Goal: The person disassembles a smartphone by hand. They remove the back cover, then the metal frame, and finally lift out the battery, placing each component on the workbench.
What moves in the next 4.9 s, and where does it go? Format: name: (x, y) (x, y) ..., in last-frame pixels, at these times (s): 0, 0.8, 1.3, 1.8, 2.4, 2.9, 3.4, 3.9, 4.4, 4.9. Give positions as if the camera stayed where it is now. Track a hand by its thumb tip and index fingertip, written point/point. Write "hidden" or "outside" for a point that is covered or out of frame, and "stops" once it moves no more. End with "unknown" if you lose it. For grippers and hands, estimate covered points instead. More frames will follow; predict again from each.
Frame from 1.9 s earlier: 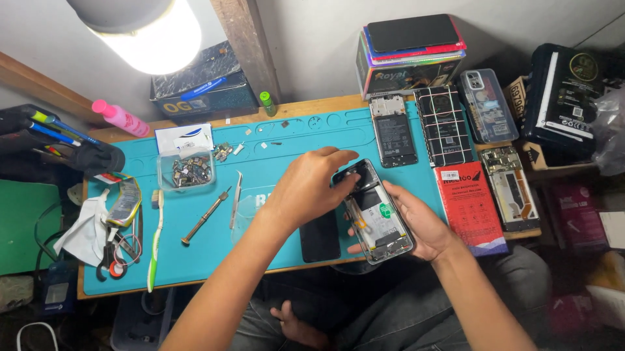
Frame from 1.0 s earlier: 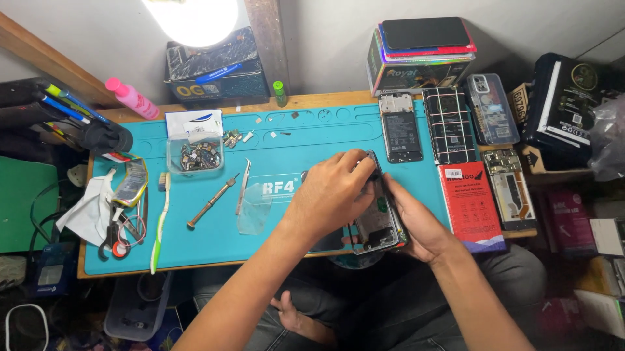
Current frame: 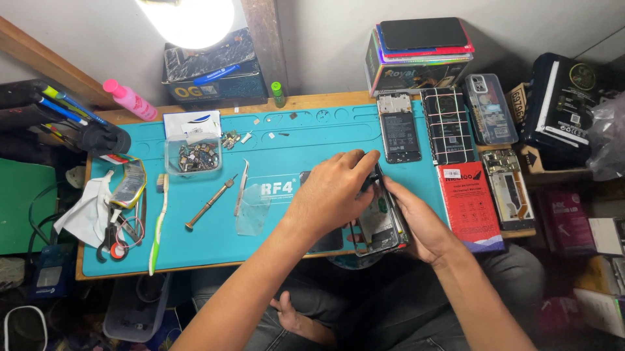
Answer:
opened smartphone body: (382, 210) (389, 214) (396, 213) (399, 215) (402, 220) (399, 220) (399, 217) (390, 199) (380, 204) (381, 202)
black phone mid-frame: (373, 209) (371, 216) (373, 211) (378, 212) (383, 219) (385, 218) (392, 214) (391, 202) (380, 210) (382, 207)
black motherboard cover plate: hidden hidden hidden hidden hidden hidden hidden (384, 166) (377, 176) (377, 172)
silver phone battery: (378, 217) (382, 220) (393, 217) (397, 218) (394, 226) (389, 228) (395, 222) (391, 205) (381, 210) (382, 207)
left hand: (366, 188)/(376, 155) (367, 188)/(378, 160) (380, 180)/(394, 151) (384, 184)/(394, 154) (383, 195)/(396, 163) (386, 196)/(398, 165) (400, 197)/(405, 161) (308, 184)/(319, 172) (313, 191)/(316, 180) (315, 190)/(318, 183)
right hand: (383, 175)/(360, 185) (383, 178)/(369, 162) (394, 179)/(381, 161) (397, 178)/(383, 160) (397, 185)/(382, 162) (403, 191)/(388, 165) (407, 186)/(391, 157) (402, 177)/(384, 146) (398, 190)/(375, 160) (398, 185)/(372, 157)

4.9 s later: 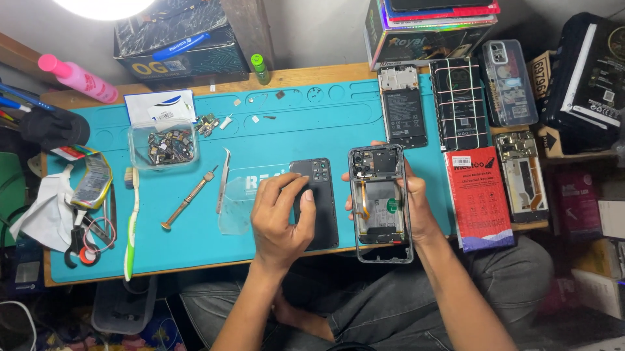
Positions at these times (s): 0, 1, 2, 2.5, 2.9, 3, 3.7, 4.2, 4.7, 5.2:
opened smartphone body: (380, 199) (374, 200) (374, 192) (373, 193) (378, 198) (376, 198) (372, 193) (368, 197) stops
black phone mid-frame: (381, 204) (374, 203) (374, 194) (374, 195) (379, 201) (377, 201) (374, 195) (365, 196) stops
silver phone battery: (381, 205) (375, 211) (376, 202) (375, 202) (381, 207) (379, 207) (374, 200) (366, 206) stops
left hand: (305, 189)/(309, 180) (363, 202)/(362, 176) (340, 285)/(340, 282) (300, 277)/(295, 284) (300, 302)/(317, 331) (344, 240)/(360, 226) (356, 176)/(367, 147) (347, 183)/(359, 147) (348, 185)/(354, 153) (356, 189)/(358, 151)
right hand: (400, 180)/(371, 146) (382, 175)/(370, 145) (387, 168)/(367, 142) (388, 171)/(368, 140) (392, 174)/(371, 139) (392, 177)/(371, 139) (388, 172)/(372, 146) (375, 172)/(357, 149) (374, 176)/(355, 158) (376, 173)/(367, 144)

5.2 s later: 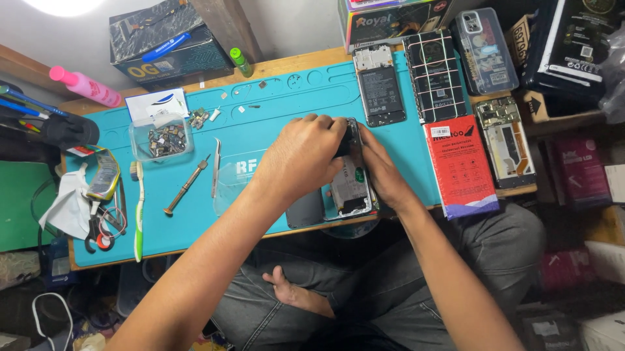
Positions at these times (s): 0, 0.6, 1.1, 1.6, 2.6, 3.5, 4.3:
black phone mid-frame: (348, 171) (349, 162) (354, 160) (356, 159) (356, 159) (355, 160) (351, 168)
left hand: (337, 164)/(336, 127) (301, 150)/(313, 144) (305, 151)/(329, 144) (305, 145)/(329, 141) (304, 128)/(330, 146) (305, 130)/(330, 146) (361, 175)/(312, 130)
right hand: (356, 147)/(347, 121) (365, 142)/(363, 123) (361, 153)/(353, 124) (366, 137)/(346, 114) (368, 137)/(355, 109) (369, 136)/(355, 110) (374, 135)/(356, 109)

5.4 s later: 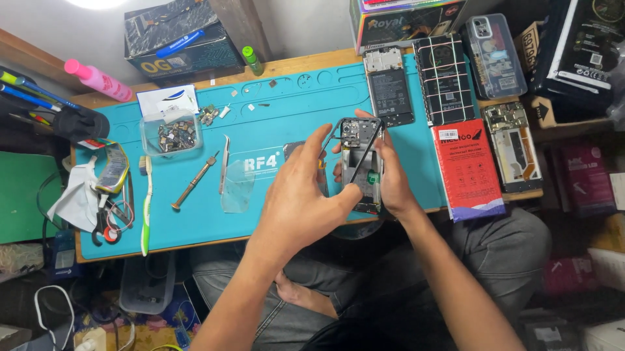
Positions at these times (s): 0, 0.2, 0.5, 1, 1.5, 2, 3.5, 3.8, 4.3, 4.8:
opened smartphone body: (362, 170) (360, 170) (360, 168) (365, 165) (390, 157) (394, 160) (382, 167) stops
black phone mid-frame: (343, 164) (353, 162) (341, 162) (278, 150) (303, 179) stops
black motherboard cover plate: (360, 135) (361, 133) (357, 136) (368, 133) (401, 123) (404, 128) (369, 105) (372, 98) (298, 79) (300, 187)
silver phone battery: (364, 180) (357, 178) (362, 180) (364, 174) (388, 166) (391, 169) (383, 175) stops
left hand: (350, 189)/(333, 125) (362, 182)/(340, 120) (343, 170)/(333, 130) (257, 154)/(279, 131) (283, 186)/(293, 165) (293, 187)/(289, 168) (356, 101)/(361, 106) (384, 104)/(369, 95) (307, 86)/(298, 91) (292, 190)/(301, 184)
right hand: (376, 137)/(355, 113) (373, 138)/(353, 113) (372, 140)/(352, 115) (379, 137)/(361, 110) (412, 131)/(399, 100) (418, 134)/(406, 105) (399, 147)/(368, 130) (387, 156)/(371, 135) (380, 156)/(372, 126) (378, 156)/(372, 131)

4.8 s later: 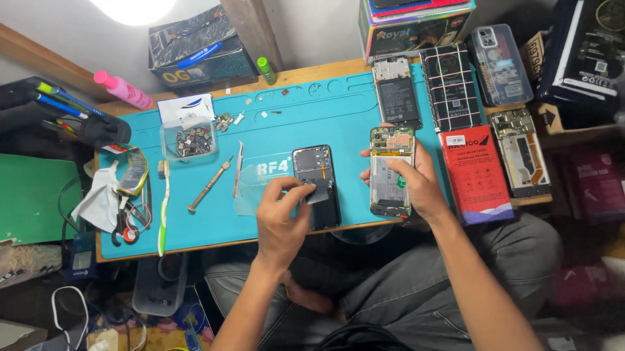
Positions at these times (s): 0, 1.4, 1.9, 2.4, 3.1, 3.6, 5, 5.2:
opened smartphone body: (392, 172) (398, 171) (404, 171) (409, 162) (361, 177) (346, 179) (357, 176) (352, 184)
silver phone battery: (392, 179) (401, 182) (403, 179) (408, 168) (359, 186) (343, 186) (356, 179) (353, 184)
left hand: (304, 194)/(313, 188) (403, 153)/(404, 152) (400, 152)/(403, 150) (386, 187)/(363, 161) (348, 205)/(333, 188) (339, 213)/(327, 196) (368, 195)/(367, 197) (370, 198)/(369, 202)
right hand: (387, 161)/(382, 137) (417, 130)/(383, 123) (414, 127)/(383, 123) (443, 135)/(393, 129) (402, 150)/(332, 150) (376, 158)/(325, 153) (368, 200)/(352, 145) (353, 216)/(347, 158)

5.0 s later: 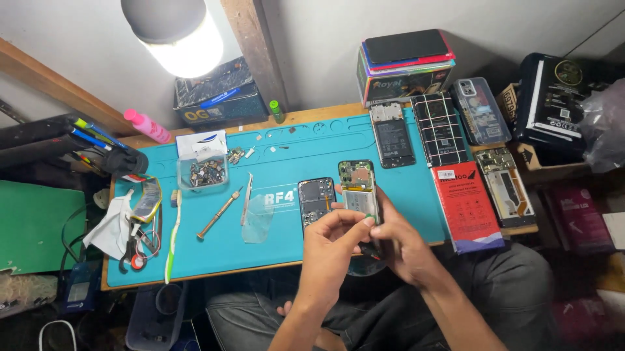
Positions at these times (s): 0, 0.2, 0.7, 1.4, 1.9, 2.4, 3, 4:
opened smartphone body: (360, 203) (356, 210) (353, 213) (376, 234) (379, 227) (389, 211) (382, 231) (346, 153)
silver phone battery: (360, 206) (357, 210) (354, 215) (371, 235) (370, 230) (347, 218) (346, 244) (274, 257)
left hand: (372, 219)/(370, 222) (373, 222)/(372, 226) (371, 227)/(362, 232) (377, 240)/(360, 253) (365, 231)/(353, 243) (345, 205)/(346, 207) (352, 236)/(355, 223) (276, 257)/(274, 240)
right hand: (372, 224)/(356, 176) (358, 240)/(351, 187) (371, 231)/(359, 182) (367, 231)/(353, 206) (374, 220)/(347, 209) (392, 201)/(369, 202) (366, 229)/(366, 219) (346, 155)/(358, 120)

